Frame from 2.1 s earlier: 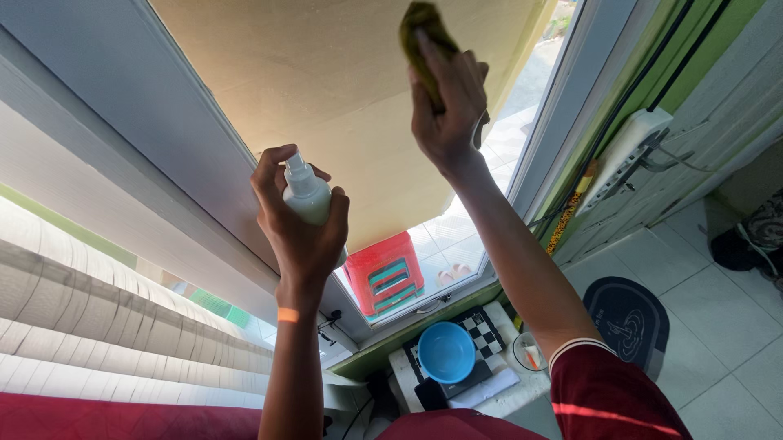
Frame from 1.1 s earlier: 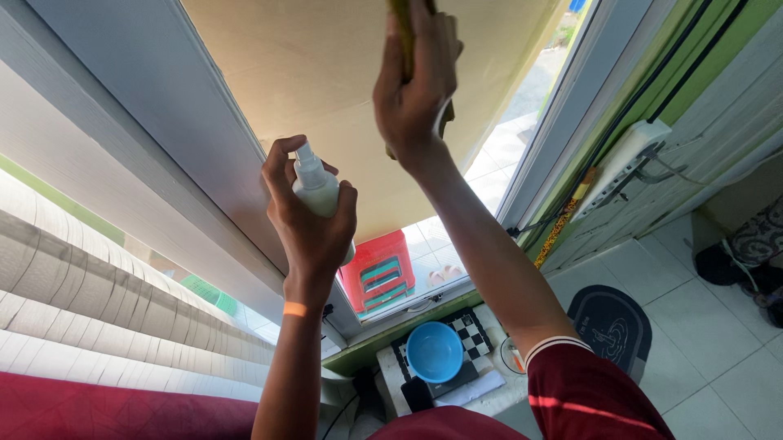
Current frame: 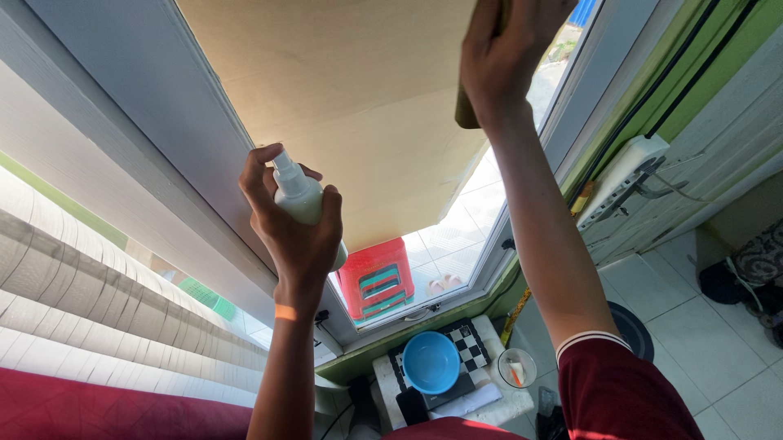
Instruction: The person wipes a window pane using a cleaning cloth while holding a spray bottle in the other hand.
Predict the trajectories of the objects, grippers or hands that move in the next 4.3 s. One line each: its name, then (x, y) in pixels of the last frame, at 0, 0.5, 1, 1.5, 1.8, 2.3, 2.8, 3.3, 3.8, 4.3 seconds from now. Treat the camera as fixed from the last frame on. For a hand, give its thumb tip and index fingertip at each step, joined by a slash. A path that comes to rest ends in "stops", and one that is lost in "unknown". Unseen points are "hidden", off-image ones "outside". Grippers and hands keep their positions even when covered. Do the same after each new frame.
white spray bottle: (300, 199) (286, 194) (270, 189) (266, 187) (256, 184) (258, 194) (254, 196) (251, 219) (259, 221) (271, 216)
olive green cleaning cloth: (456, 83) (555, 70) (523, 57) (392, 48) (329, 88) (282, 15) (372, 40) (326, 135) (376, 151) (337, 127)
left hand: (325, 187)/(273, 151) (312, 179)/(251, 152) (298, 176)/(237, 148) (295, 175)/(229, 146) (286, 170)/(214, 141) (285, 178)/(209, 141) (284, 184)/(207, 143) (279, 207)/(207, 176) (286, 208)/(224, 179) (298, 206)/(238, 174)

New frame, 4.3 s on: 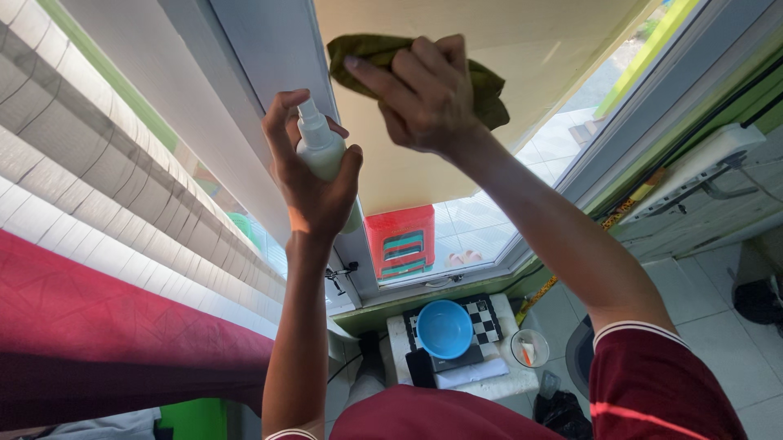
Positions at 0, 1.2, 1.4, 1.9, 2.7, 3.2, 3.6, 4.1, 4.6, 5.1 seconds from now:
white spray bottle: (322, 153) (331, 154) (328, 152) (330, 150) (333, 148) (332, 147) (339, 152) (439, 152) (463, 151) (463, 160)
olive green cleaning cloth: (410, 67) (521, 88) (553, 87) (595, 116) (577, 98) (489, 97) (574, 83) (616, 96) (595, 104) (580, 116)
left hand: (349, 149)/(298, 99) (359, 150)/(312, 102) (355, 147)/(308, 101) (357, 146)/(311, 101) (358, 143)/(312, 99) (357, 142)/(311, 96) (365, 141)/(319, 100) (459, 150)/(442, 100) (481, 155)/(470, 104) (481, 163)/(469, 113)
right hand: (386, 86)/(356, 58) (511, 101)/(525, 69) (543, 91)/(562, 62) (630, 91)/(658, 62) (588, 92)/(602, 64) (471, 102)/(463, 73) (585, 71)/(604, 41) (640, 77)/(666, 47) (625, 85)/(650, 57) (610, 96)/(636, 68)

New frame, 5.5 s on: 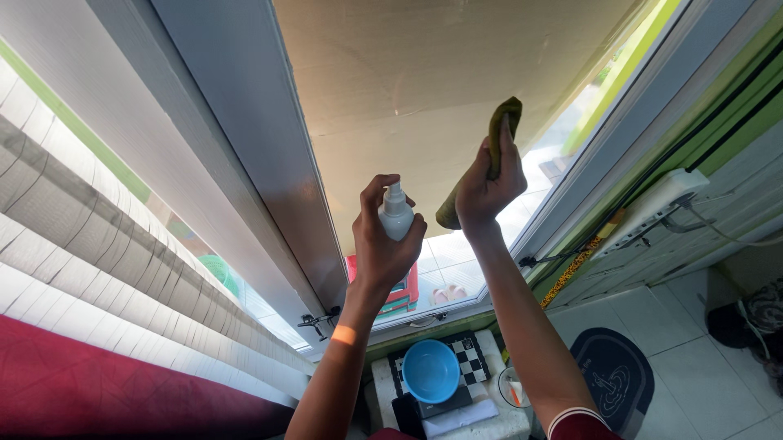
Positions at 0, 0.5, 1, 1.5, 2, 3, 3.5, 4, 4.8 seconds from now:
white spray bottle: (396, 219) (338, 241) (326, 256) (348, 278) (349, 271) (337, 254) (377, 257) (431, 256) (529, 244)
olive green cleaning cloth: (487, 153) (371, 157) (392, 209) (400, 212) (394, 205) (382, 201) (410, 201) (491, 215) (535, 237)
left hand: (417, 216)/(390, 176) (361, 230)/(315, 200) (348, 244)/(302, 216) (369, 263)/(324, 241) (376, 263)/(310, 243) (360, 248)/(316, 214) (399, 243)/(354, 216) (446, 244)/(412, 221) (544, 239)/(502, 209)
right hand: (491, 145)/(504, 120) (366, 173)/(341, 143) (360, 215)/(337, 209) (372, 225)/(345, 218) (369, 217)/(342, 210) (341, 224)/(336, 204) (380, 219)/(371, 207) (480, 225)/(466, 218) (541, 242)/(534, 225)

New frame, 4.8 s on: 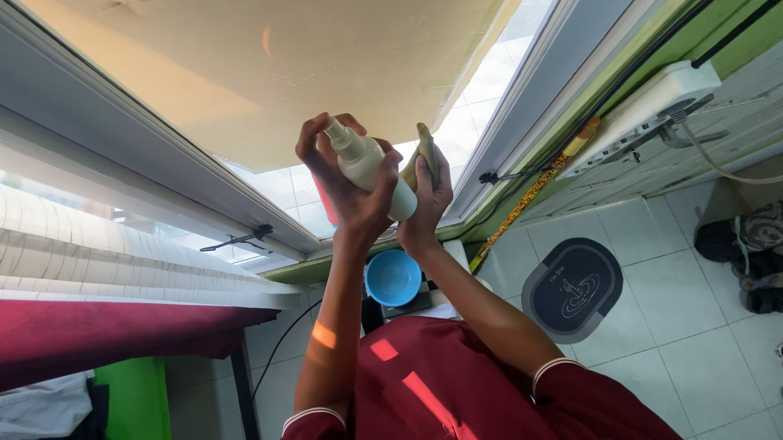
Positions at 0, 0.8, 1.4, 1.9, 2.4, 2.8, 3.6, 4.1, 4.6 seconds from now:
white spray bottle: (366, 164) (379, 153) (351, 155) (313, 173) (234, 198) (244, 195) (241, 192) (261, 188) (277, 183)
olive green cleaning cloth: (422, 156) (429, 171) (412, 208) (445, 177) (478, 106) (449, 91) (304, 119) (415, 98) (454, 95)
left hand: (392, 158)/(323, 119) (409, 154)/(352, 95) (376, 152)/(329, 107) (340, 164)/(278, 134) (257, 186)/(185, 169) (267, 183)/(201, 166) (269, 178)/(196, 160) (289, 174)/(220, 153) (305, 170)/(241, 146)
right hand: (425, 163)/(425, 143) (430, 176)/(430, 157) (433, 177)/(431, 164) (467, 150)/(470, 134) (501, 96)/(520, 70) (461, 75)/(473, 48) (283, 131)/(252, 117) (423, 77)/(425, 46) (495, 62)/(520, 28)

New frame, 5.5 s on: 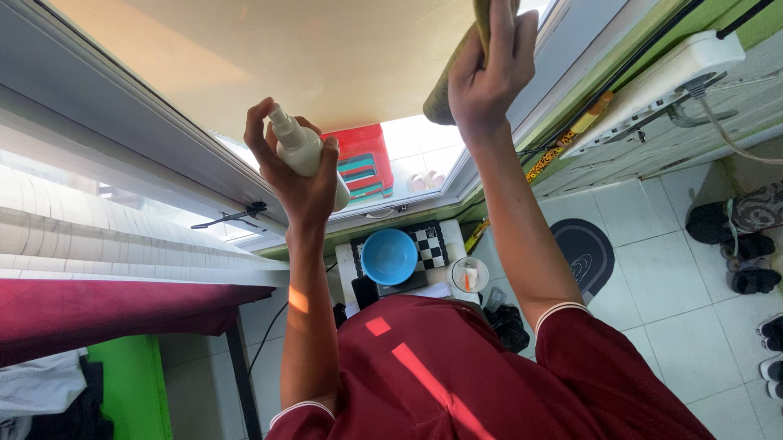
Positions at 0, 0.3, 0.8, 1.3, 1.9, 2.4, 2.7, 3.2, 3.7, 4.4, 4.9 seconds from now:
white spray bottle: (301, 150) (307, 148) (360, 133) (415, 115) (437, 99) (436, 99) (435, 101) (427, 103) stops
olive green cleaning cloth: (455, 71) (483, 76) (500, 69) (520, 37) (511, 60) outside (506, 54) (484, 66) outside outside (511, 61)
left hand: (330, 140)/(269, 106) (334, 138)/(278, 104) (386, 130)/(343, 79) (440, 115)/(413, 58) (456, 100)/(444, 43) (460, 100)/(443, 41) (459, 103)/(442, 44) (453, 104)/(430, 48) stops
right hand: (484, 25)/outside (515, 51)/(540, 17) (528, 43)/(560, 7) (533, 23)/outside (513, 63)/(541, 20) outside (505, 63)/(525, 17) (483, 73)/(496, 34) outside outside (524, 48)/(552, 6)

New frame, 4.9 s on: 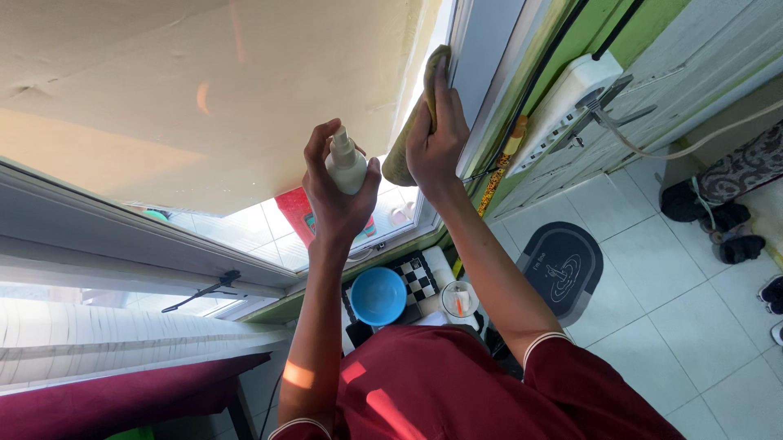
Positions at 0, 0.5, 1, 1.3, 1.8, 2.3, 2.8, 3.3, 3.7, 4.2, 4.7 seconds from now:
white spray bottle: (346, 169) (339, 168) (332, 170) (331, 172) (325, 172) (326, 177) (314, 179) (283, 192) (276, 192) (261, 198) (259, 202)
olive green cleaning cloth: (418, 112) (403, 100) (394, 94) (366, 80) (384, 119) (345, 99) (353, 133) (298, 96) (322, 148) (236, 93) (304, 143)
left hand: (372, 161)/(331, 119) (367, 161)/(321, 121) (362, 162)/(313, 123) (359, 164)/(310, 126) (355, 163)/(305, 125) (351, 174)/(308, 134) (340, 170)/(289, 134) (317, 174)/(244, 153) (306, 175)/(234, 153) (294, 178)/(215, 167) (290, 184)/(216, 169)
right hand: (427, 98)/(438, 60) (410, 93)/(416, 53) (403, 79)/(408, 37) (373, 85)/(366, 44) (389, 117)/(387, 82) (351, 108)/(336, 78) (361, 144)/(346, 117) (313, 114)/(285, 83) (329, 157)/(312, 136) (251, 102)/(215, 72) (316, 148)/(287, 128)

